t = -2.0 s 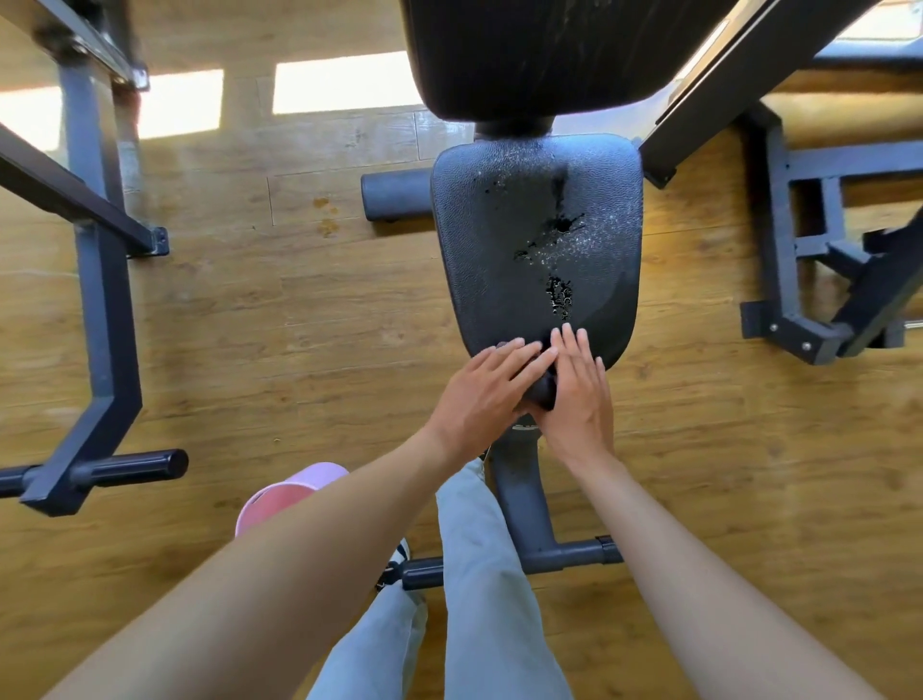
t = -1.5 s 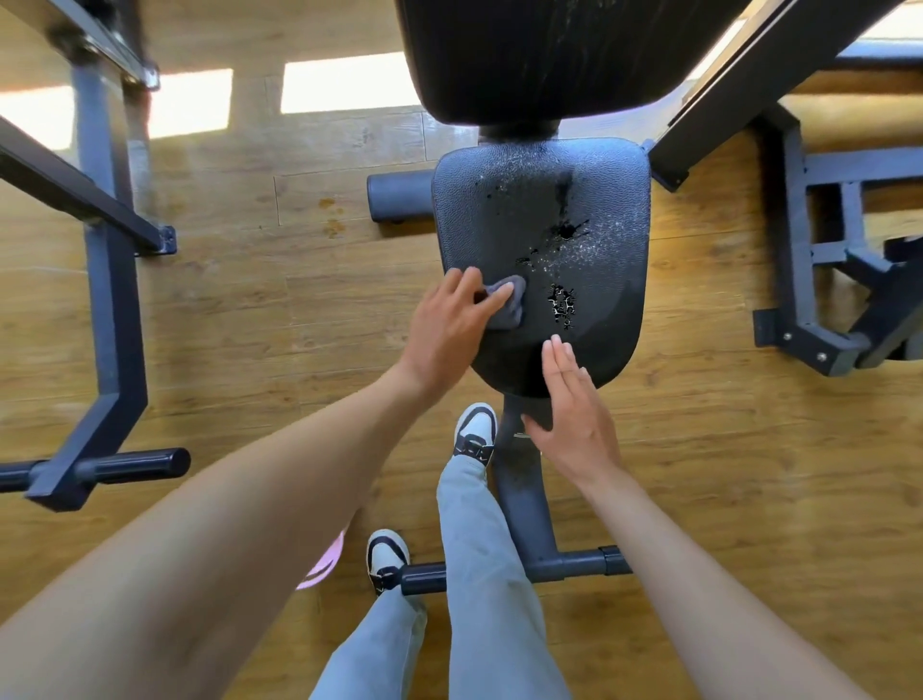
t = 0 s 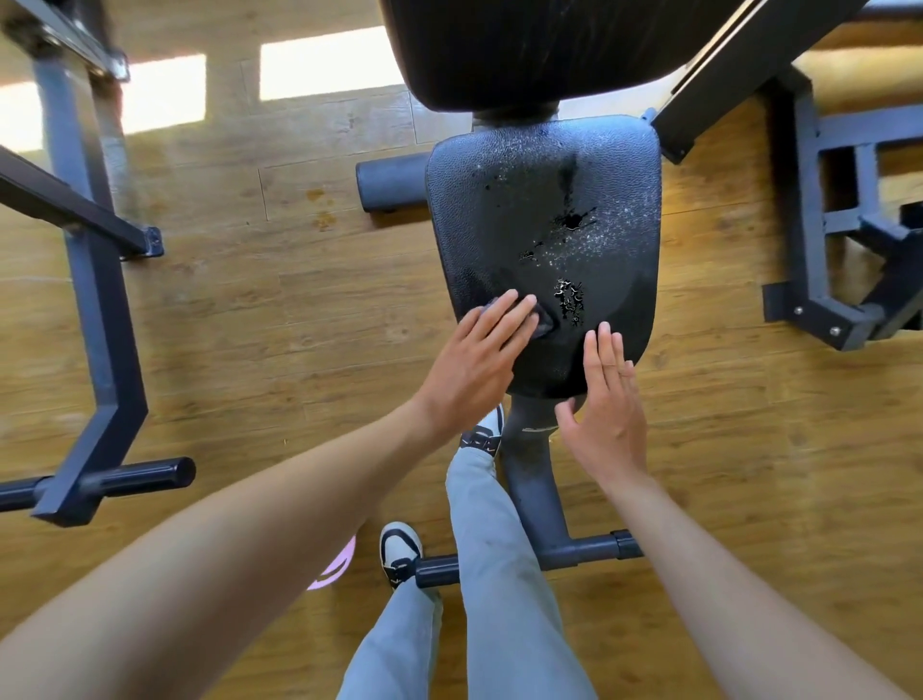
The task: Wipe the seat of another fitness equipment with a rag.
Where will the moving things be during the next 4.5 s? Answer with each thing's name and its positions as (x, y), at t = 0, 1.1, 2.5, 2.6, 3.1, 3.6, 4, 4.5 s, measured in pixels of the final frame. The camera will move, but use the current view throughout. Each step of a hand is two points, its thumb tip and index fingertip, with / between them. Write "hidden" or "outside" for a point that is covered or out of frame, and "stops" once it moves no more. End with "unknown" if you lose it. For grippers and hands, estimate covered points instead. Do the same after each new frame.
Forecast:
dark gray rag: (531, 319) (568, 327) (587, 330) (607, 316) (658, 207) (617, 256) (612, 188) (569, 285)
left hand: (496, 365)/(525, 321) (538, 348)/(570, 324) (538, 347)/(583, 321) (572, 336)/(611, 310) (636, 223)/(670, 204) (572, 278)/(621, 253) (581, 203)/(621, 175) (534, 295)/(565, 282)
right hand: (572, 398)/(599, 334) (595, 361)/(625, 304) (604, 359)/(633, 321) (605, 358)/(633, 320) (601, 374)/(632, 321) stops

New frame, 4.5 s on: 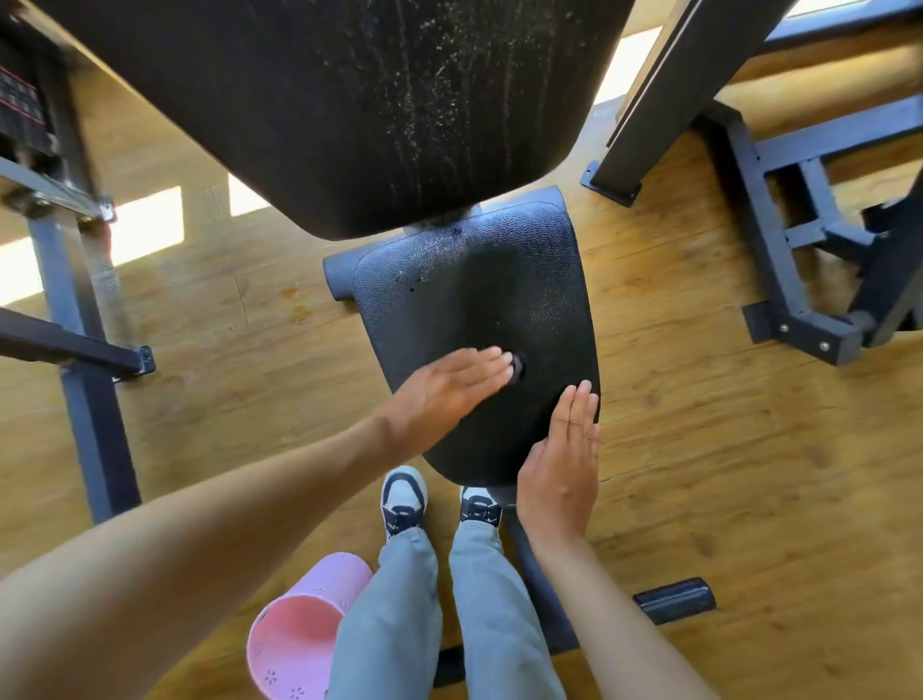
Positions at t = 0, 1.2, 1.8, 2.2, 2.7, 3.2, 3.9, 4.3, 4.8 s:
dark gray rag: (506, 368) (484, 248) (396, 259) (465, 241) (382, 254) (455, 234) (441, 302) (451, 416) (468, 302)
left hand: (472, 384)/(503, 365) (459, 286)/(499, 248) (376, 296)/(405, 254) (460, 276)/(491, 226) (386, 269)/(395, 240) (441, 269)/(467, 232) (418, 323)/(449, 310) (428, 434)/(458, 422) (437, 322)/(476, 295)
right hand: (556, 443)/(580, 392) (556, 448)/(579, 392) (489, 357)/(528, 313) (488, 360)/(529, 314) (488, 360)/(527, 313) (490, 361)/(530, 313) (504, 359)/(528, 314) stops

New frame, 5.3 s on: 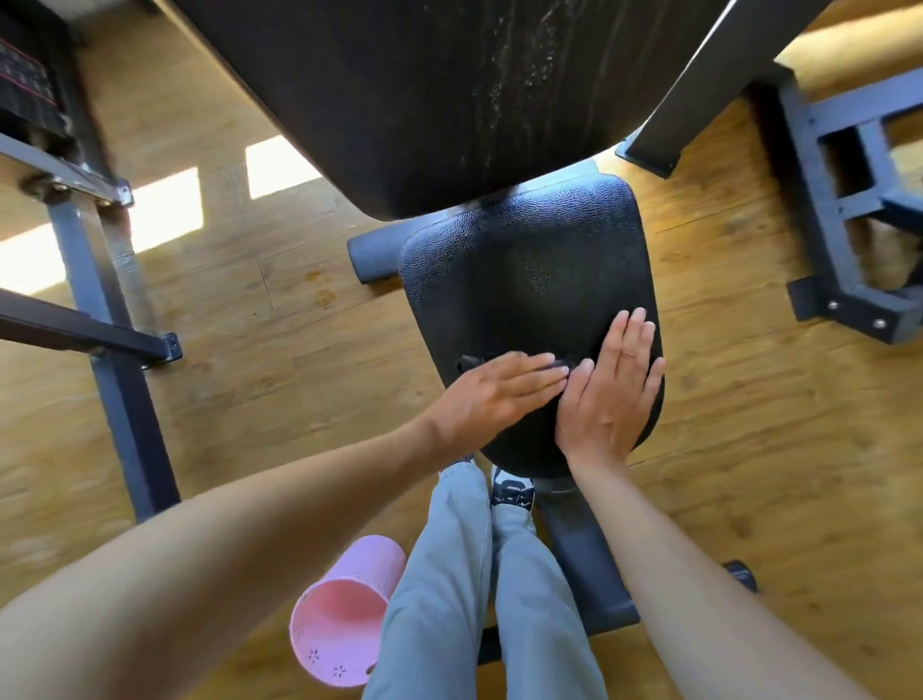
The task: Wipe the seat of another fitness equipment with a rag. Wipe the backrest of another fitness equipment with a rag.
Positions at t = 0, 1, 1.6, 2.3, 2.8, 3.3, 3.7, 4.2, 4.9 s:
dark gray rag: (545, 369) (637, 182) (562, 292) (562, 301) (627, 84) hidden hidden hidden hidden
left hand: (528, 390)/(554, 373) (616, 224)/(650, 199) (544, 331)/(580, 308) (544, 354)/(588, 305) (631, 213)/(676, 74) unknown
right hand: (600, 363)/(637, 317) (597, 361)/(634, 320) (598, 362)/(629, 320) (614, 326)/(634, 274) (757, 178)/(862, 22) unknown

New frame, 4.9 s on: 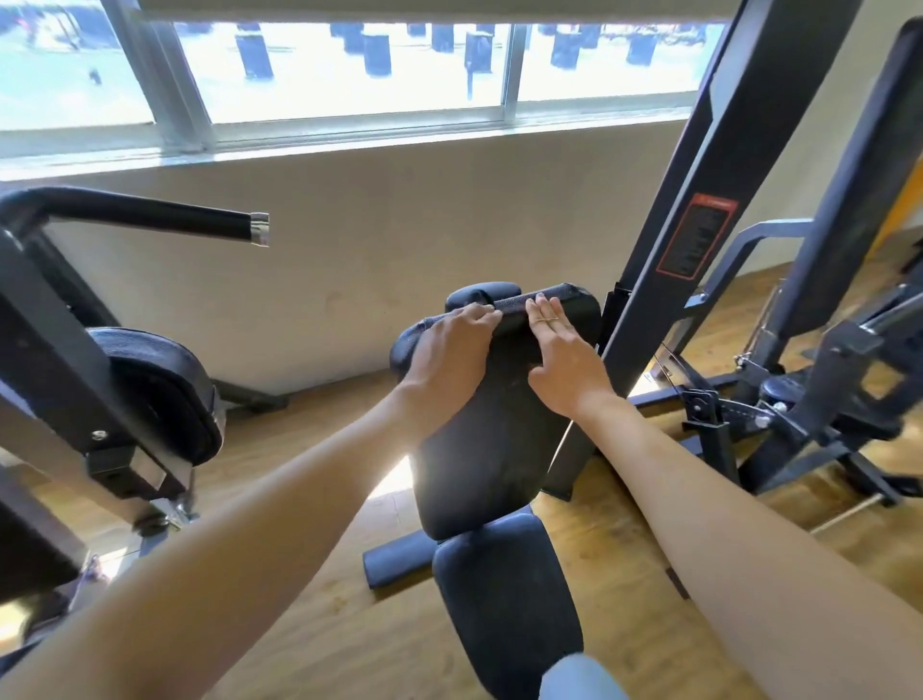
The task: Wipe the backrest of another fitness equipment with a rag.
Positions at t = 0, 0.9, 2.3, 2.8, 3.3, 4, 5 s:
dark gray rag: (477, 303) (494, 297) (533, 299) (516, 314) (533, 308) (546, 298) (553, 303)
left hand: (478, 331)/(494, 307) (506, 311)/(514, 300) (548, 319)/(532, 275) (544, 325)/(495, 293) (539, 355)/(493, 289) (535, 350)/(506, 288) (533, 355)/(508, 295)
right hand: (540, 359)/(537, 292) (580, 324)/(558, 289) (598, 319)/(567, 282) (535, 309)/(527, 291) (533, 302)/(523, 283) (549, 313)/(530, 274) (567, 324)/(535, 293)

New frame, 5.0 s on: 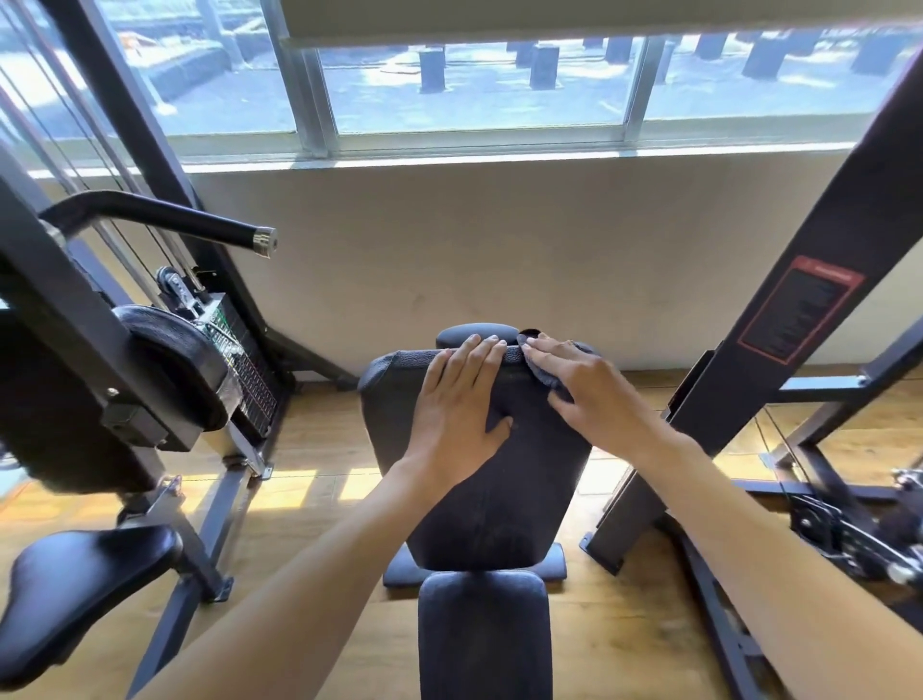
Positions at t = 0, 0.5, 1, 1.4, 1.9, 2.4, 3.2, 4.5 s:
dark gray rag: (545, 362) (541, 358) (554, 354) (537, 356) (417, 364) (486, 361) (476, 360) (457, 379)
left hand: (510, 415)/(494, 343) (510, 414)/(494, 343) (495, 413)/(481, 340) (431, 415)/(406, 349) (415, 428)/(382, 357) (415, 434)/(387, 354) (444, 422)/(438, 354) (436, 424)/(429, 357)
right hand: (557, 390)/(527, 346) (537, 373)/(524, 344) (537, 372)/(532, 336) (537, 368)/(523, 335) (412, 370)/(399, 346) (485, 372)/(474, 350) (479, 369)/(468, 347) (468, 417)/(453, 370)

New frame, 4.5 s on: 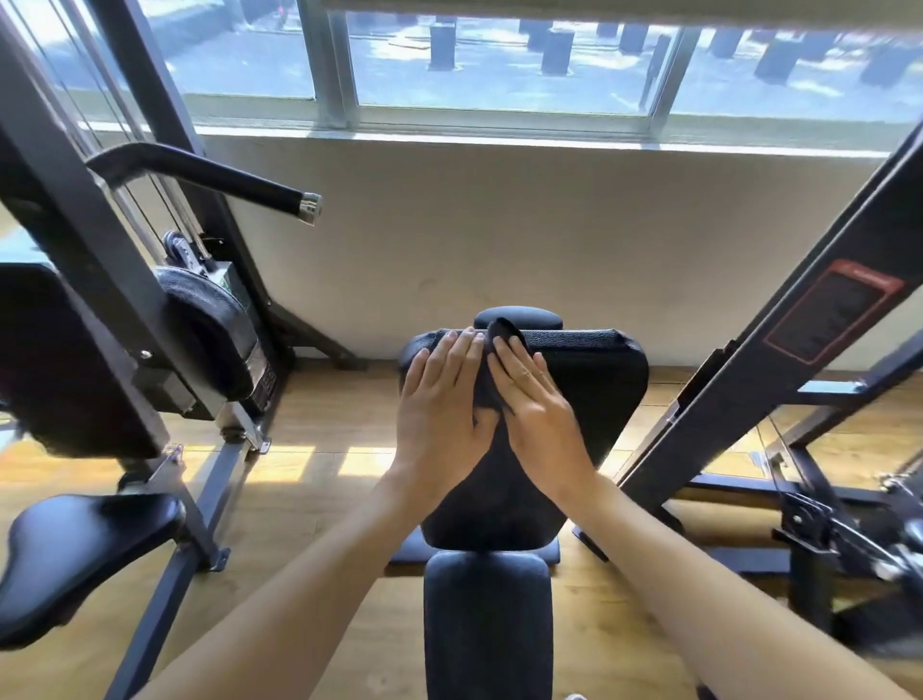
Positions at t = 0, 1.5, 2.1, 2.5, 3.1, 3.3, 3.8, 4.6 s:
dark gray rag: (499, 361) (627, 362) (618, 414) (627, 371) (625, 361) (623, 368) (608, 451) (602, 382)
left hand: (477, 404)/(473, 337) (425, 425)/(425, 337) (431, 424)/(425, 339) (462, 414)/(464, 335) (452, 415)/(463, 336) stops
right hand: (506, 399)/(498, 351) (628, 410)/(641, 355) (598, 457)/(616, 407) (604, 420)/(626, 358) (617, 419)/(626, 346) (617, 433)/(628, 361) (600, 503)/(623, 441) (592, 443)/(604, 378)

